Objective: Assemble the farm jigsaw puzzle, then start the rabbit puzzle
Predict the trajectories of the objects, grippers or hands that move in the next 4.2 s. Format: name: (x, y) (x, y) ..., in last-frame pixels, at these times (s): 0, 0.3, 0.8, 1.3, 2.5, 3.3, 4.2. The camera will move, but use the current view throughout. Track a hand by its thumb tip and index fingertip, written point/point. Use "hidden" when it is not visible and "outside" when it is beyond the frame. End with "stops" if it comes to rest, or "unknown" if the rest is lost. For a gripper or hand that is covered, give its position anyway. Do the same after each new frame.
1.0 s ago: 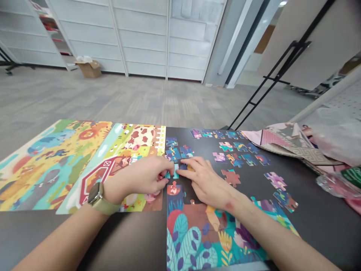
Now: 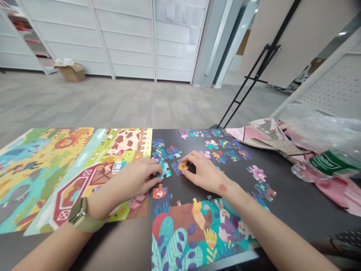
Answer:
brown bear puzzle piece: (216, 174) (216, 174) (216, 174) (216, 174) (210, 177) (179, 192) (180, 197)
left hand: (161, 177)/(160, 179) (155, 170)/(157, 170) (159, 170)/(160, 174) (167, 181)/(171, 181) (168, 179)/(173, 178) (169, 183)/(173, 187) (165, 194)/(170, 196)
right hand: (184, 170)/(182, 166) (197, 158)/(185, 153) (191, 163)/(182, 161) (217, 138)/(211, 140) (213, 186)/(204, 170) (188, 193)/(182, 187) (183, 187)/(181, 183)

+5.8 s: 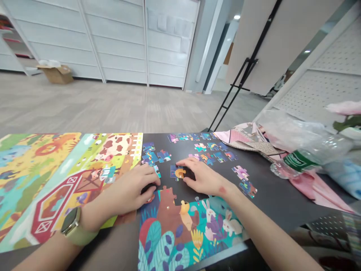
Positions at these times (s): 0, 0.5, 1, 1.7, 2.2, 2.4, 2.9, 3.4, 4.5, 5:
blue puzzle piece with round orange figure: (178, 172) (180, 175) (181, 176) (181, 176) hidden hidden hidden (184, 166) stops
blue and orange honey pot puzzle piece: (206, 159) (206, 159) (208, 159) (209, 159) (178, 197) (178, 196) (178, 197) (181, 196) stops
blue and brown puzzle piece: (248, 189) (248, 189) (248, 189) (248, 189) (248, 189) (248, 189) (248, 189) (248, 189) (224, 170) (200, 174)
left hand: (153, 185)/(157, 190) (152, 185)/(157, 191) (153, 187)/(159, 193) (155, 191)/(159, 197) (160, 208)/(169, 200) (160, 209)/(169, 200) (159, 209)/(174, 203) (163, 245)/(183, 205) (155, 237)/(170, 213) (156, 228)/(172, 214)
right hand: (186, 178)/(177, 167) (183, 179)/(175, 165) (193, 164)/(185, 158) (207, 163)/(208, 156) (178, 193)/(177, 180) (179, 191)/(178, 180) (177, 193)/(173, 187) (188, 169)/(180, 163) (228, 170)/(225, 169) (211, 152)/(205, 154)

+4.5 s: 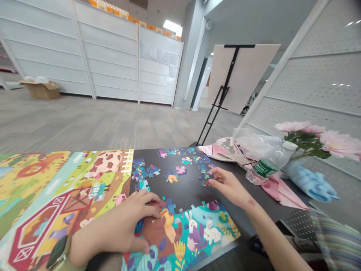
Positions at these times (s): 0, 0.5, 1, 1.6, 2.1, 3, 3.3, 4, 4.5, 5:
blue and brown puzzle piece: (206, 180) (188, 183) stops
dark blue and teal puzzle piece: (153, 171) (153, 171) (153, 171) (155, 170) (183, 203) stops
left hand: (144, 250)/(158, 224) (145, 241)/(160, 225) (142, 193)/(137, 201) (156, 175)/(155, 168) (186, 196)/(182, 195) (182, 224)/(186, 212) (180, 246)/(187, 216) (167, 224)/(183, 213) (176, 226)/(183, 214) (185, 240)/(183, 213)
right hand: (208, 180)/(206, 179) (195, 164)/(191, 167) (196, 164)/(191, 163) (193, 164)/(188, 163) (182, 187)/(177, 170) (198, 163)/(193, 160) (217, 157)/(210, 149) (211, 170)/(214, 165) (212, 168)/(207, 161) (204, 175)/(202, 168)

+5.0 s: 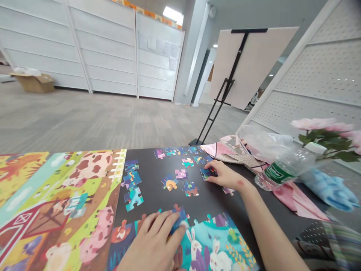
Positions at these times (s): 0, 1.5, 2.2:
blue leafy puzzle piece: (206, 174) (205, 188) (205, 188)
left hand: (185, 265)/(183, 228) (160, 247)/(183, 230) (175, 244)/(184, 229)
right hand: (208, 179)/(205, 171) (209, 166)/(206, 167) (199, 166)/(193, 168)

